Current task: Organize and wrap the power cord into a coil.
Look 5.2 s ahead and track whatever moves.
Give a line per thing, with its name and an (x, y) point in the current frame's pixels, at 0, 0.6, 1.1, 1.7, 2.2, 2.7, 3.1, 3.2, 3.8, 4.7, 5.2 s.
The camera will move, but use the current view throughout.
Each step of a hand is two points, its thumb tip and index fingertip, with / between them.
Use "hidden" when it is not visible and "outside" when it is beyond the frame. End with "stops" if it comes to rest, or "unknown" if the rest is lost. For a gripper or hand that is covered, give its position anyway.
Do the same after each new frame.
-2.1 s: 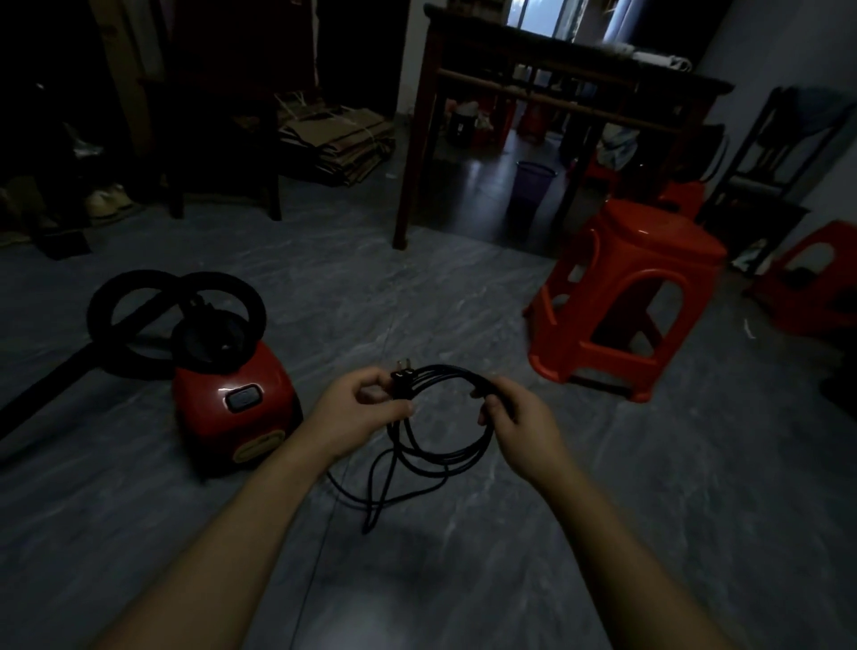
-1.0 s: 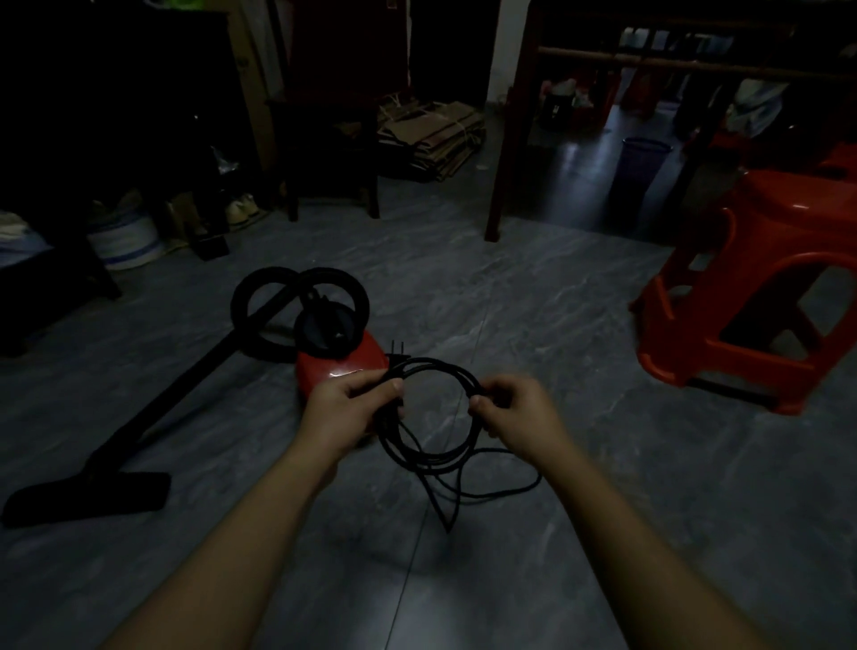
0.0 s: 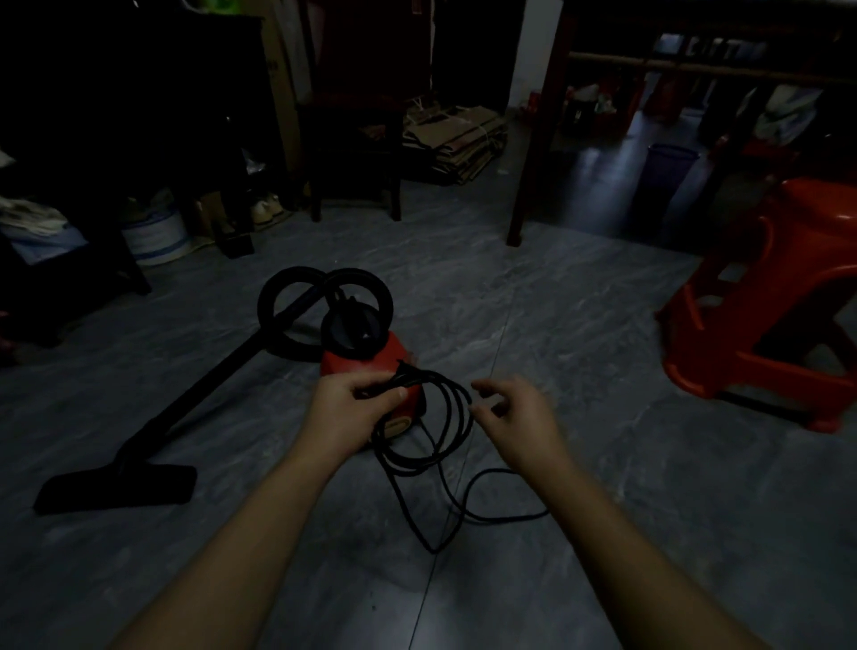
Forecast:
black power cord: (423, 423) (435, 475) (429, 465) (459, 404) (461, 410) (437, 427) (436, 448) (437, 455) (436, 416) (442, 404) (429, 458)
left hand: (405, 392)/(401, 374) (446, 438)/(448, 419) (447, 420)/(444, 406) (438, 416)/(437, 408) (434, 387)/(430, 377) (421, 400)/(418, 388) (432, 420)/(431, 407) (436, 427)/(436, 413) (412, 404)/(410, 389) (401, 385)/(406, 372) (427, 420)/(435, 405)
right hand: (471, 400)/(473, 380) (447, 433)/(439, 411) (453, 418)/(450, 409) (506, 378)/(503, 380) (507, 392)/(507, 390) (487, 416)/(507, 385) (466, 421)/(470, 391) (458, 426)/(456, 401) (471, 390)/(469, 397) (478, 402)/(472, 394) (459, 411)/(446, 399)

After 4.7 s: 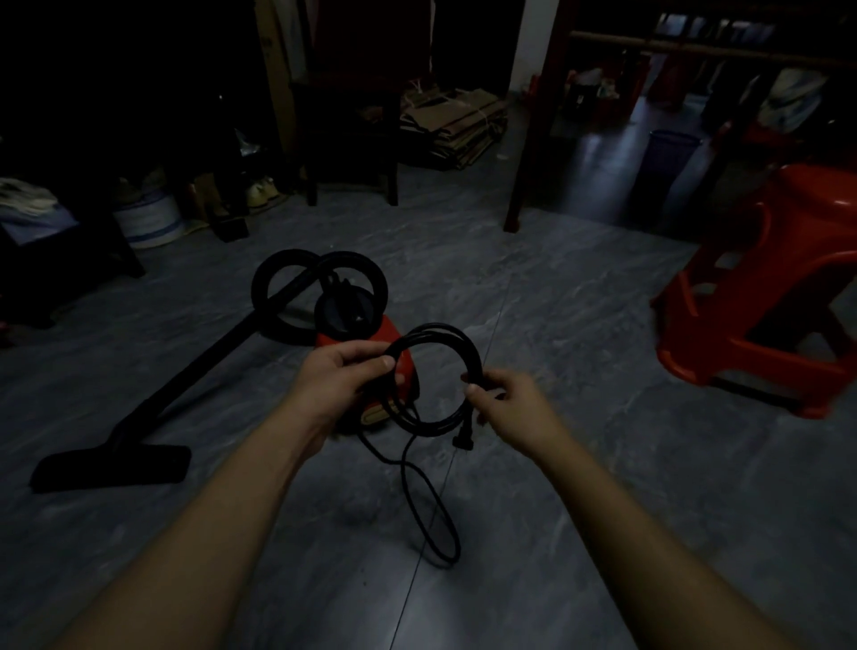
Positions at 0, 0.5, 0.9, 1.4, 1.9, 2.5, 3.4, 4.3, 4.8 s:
black power cord: (431, 383) (418, 436) (414, 430) (437, 372) (446, 383) (452, 377) (426, 446) (451, 392) (435, 428)
left hand: (390, 363)/(395, 351) (416, 398)/(424, 383) (418, 390)/(422, 371) (409, 392)/(413, 376) (415, 382)/(415, 371) (421, 369)/(421, 360) (416, 416)/(434, 399) (416, 364)/(420, 353) (418, 391)/(429, 377)
right hand: (468, 382)/(463, 375) (448, 390)/(435, 378) (444, 397)/(437, 397) (483, 358)/(473, 365) (489, 368)/(479, 369) (491, 365)/(478, 364) (444, 409)/(430, 407) (488, 360)/(477, 371) (457, 386)/(449, 368)

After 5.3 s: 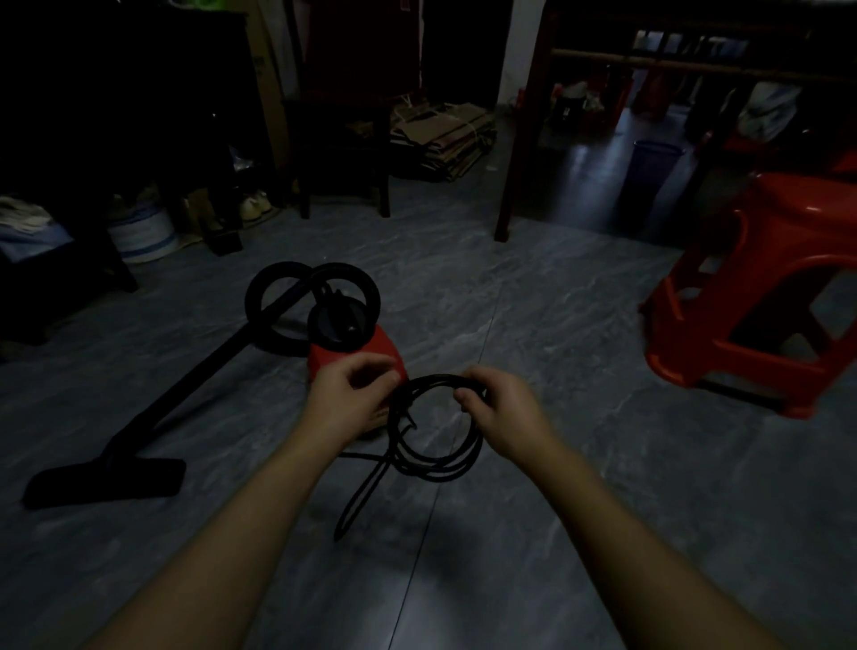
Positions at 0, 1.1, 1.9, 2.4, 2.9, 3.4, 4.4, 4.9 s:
black power cord: (438, 428) (448, 406) (436, 417) (426, 421) (409, 450) (401, 443) (440, 388) (423, 420)
left hand: (397, 373)/(398, 365) (390, 375)/(382, 355) (419, 402)/(419, 357) (400, 398)/(413, 369) (404, 426)/(424, 403) (411, 413)/(421, 392) (416, 372)/(414, 357) (408, 389)/(413, 370)
right hand: (458, 388)/(452, 391) (481, 372)/(475, 377) (467, 379)/(458, 384) (455, 385)/(451, 382) (430, 409)/(427, 388) (427, 413)/(420, 406) (482, 361)/(471, 364) (460, 390)/(460, 372)

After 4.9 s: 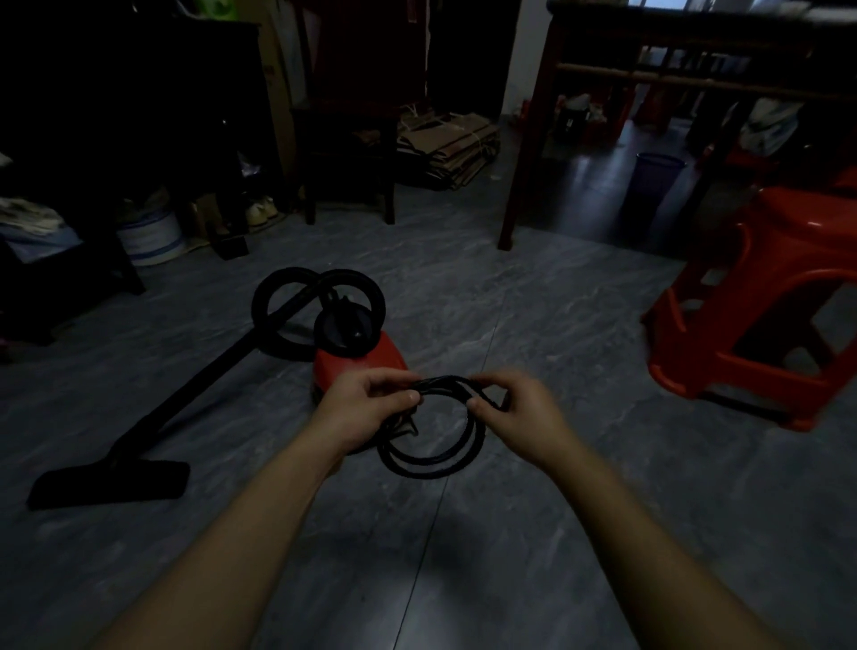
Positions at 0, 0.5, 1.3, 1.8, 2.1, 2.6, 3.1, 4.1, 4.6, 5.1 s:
black power cord: (431, 426) (425, 450) (511, 398) (526, 409) (528, 400) (527, 393) (525, 392) (441, 366) (432, 378) (423, 396)
left hand: (418, 396)/(422, 378) (428, 411)/(431, 391) (443, 402)/(439, 385) (438, 383)/(420, 356) (455, 403)/(437, 359) (479, 404)/(467, 367) (445, 373)/(448, 367) (385, 368)/(395, 367) (388, 351)/(405, 368) (406, 365)/(417, 367)
right hand: (467, 397)/(468, 379) (443, 416)/(435, 408) (546, 372)/(540, 374) (561, 382)/(555, 387) (565, 376)/(558, 378) (570, 368)/(560, 370) (562, 364)/(559, 362) (484, 349)/(472, 360) (468, 369)/(458, 380) (453, 386)/(459, 374)

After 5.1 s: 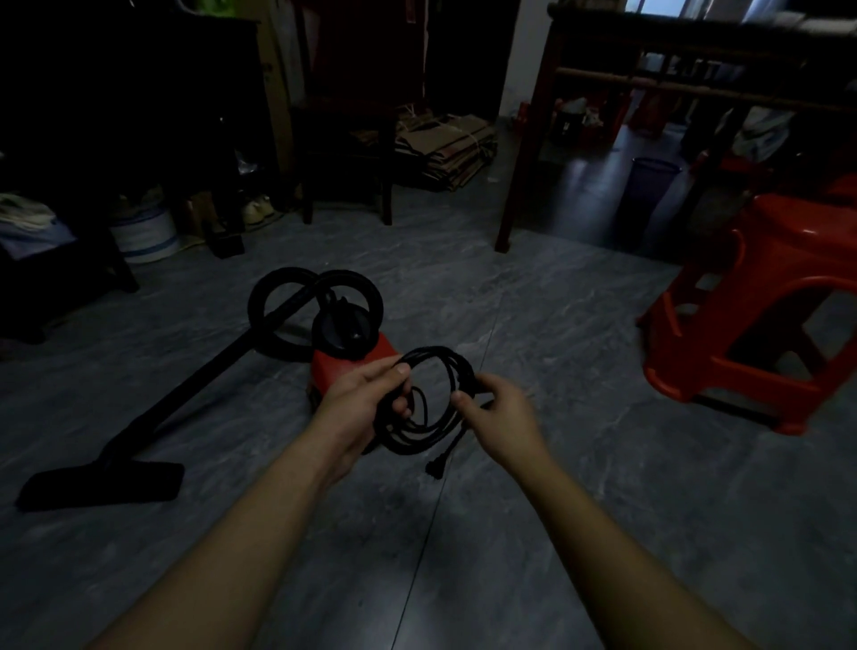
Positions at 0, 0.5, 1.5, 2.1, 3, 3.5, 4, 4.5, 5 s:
black power cord: (424, 399) (421, 432) (437, 397) (451, 389) (432, 448) (462, 398) (481, 387) (481, 408) (463, 424)
left hand: (408, 369)/(419, 371) (425, 398)/(435, 392) (418, 397)/(414, 379) (426, 380)/(429, 375) (430, 419)/(439, 405) (414, 386)/(406, 371) (441, 425)/(405, 401) (410, 391)/(408, 372) (413, 401)/(433, 355)
right hand: (454, 390)/(459, 378) (444, 404)/(440, 380) (473, 372)/(465, 381) (495, 366)/(475, 370) (447, 417)/(451, 419) (488, 378)/(487, 383) (514, 371)/(510, 375) (509, 386)/(508, 391) (478, 404)/(474, 402)

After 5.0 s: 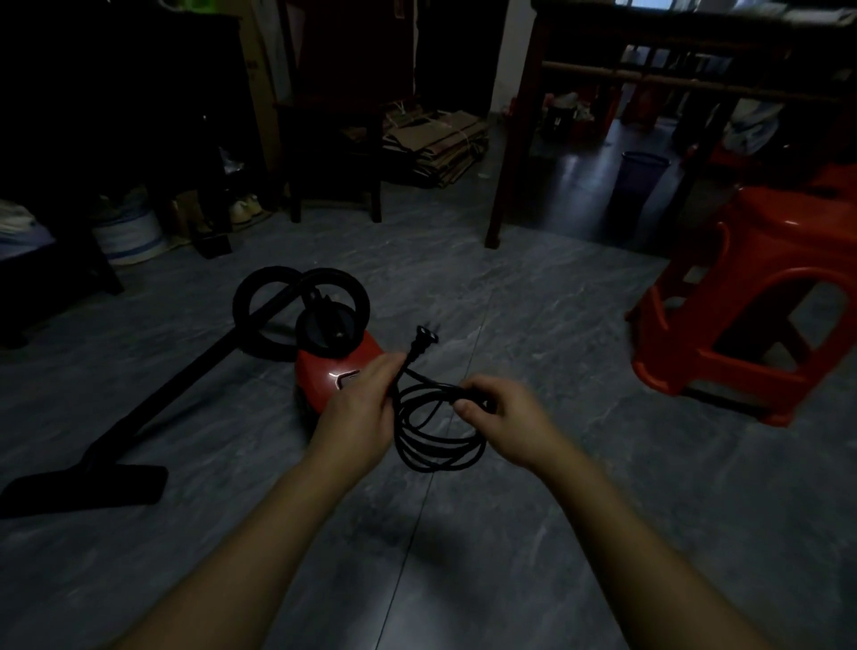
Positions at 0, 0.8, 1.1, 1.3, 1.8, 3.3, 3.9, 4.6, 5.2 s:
black power cord: (439, 421) (428, 413) (396, 449) (383, 465) (390, 452) (448, 422) (415, 464) (391, 432) (323, 457)
left hand: (389, 398)/(409, 352) (410, 383)/(419, 357) (399, 413)/(413, 392) (402, 429)/(411, 405) (414, 421)/(403, 399) (425, 411)/(424, 410) (405, 438)/(411, 438) (400, 393)/(394, 400) (327, 430)/(332, 443)
right hand: (455, 401)/(450, 398) (458, 372)/(446, 376) (432, 400)/(444, 391) (413, 422)/(415, 382) (415, 424)/(414, 418) (477, 402)/(478, 407) (438, 447)/(440, 436) (381, 434)/(398, 428) (363, 441)/(365, 409)

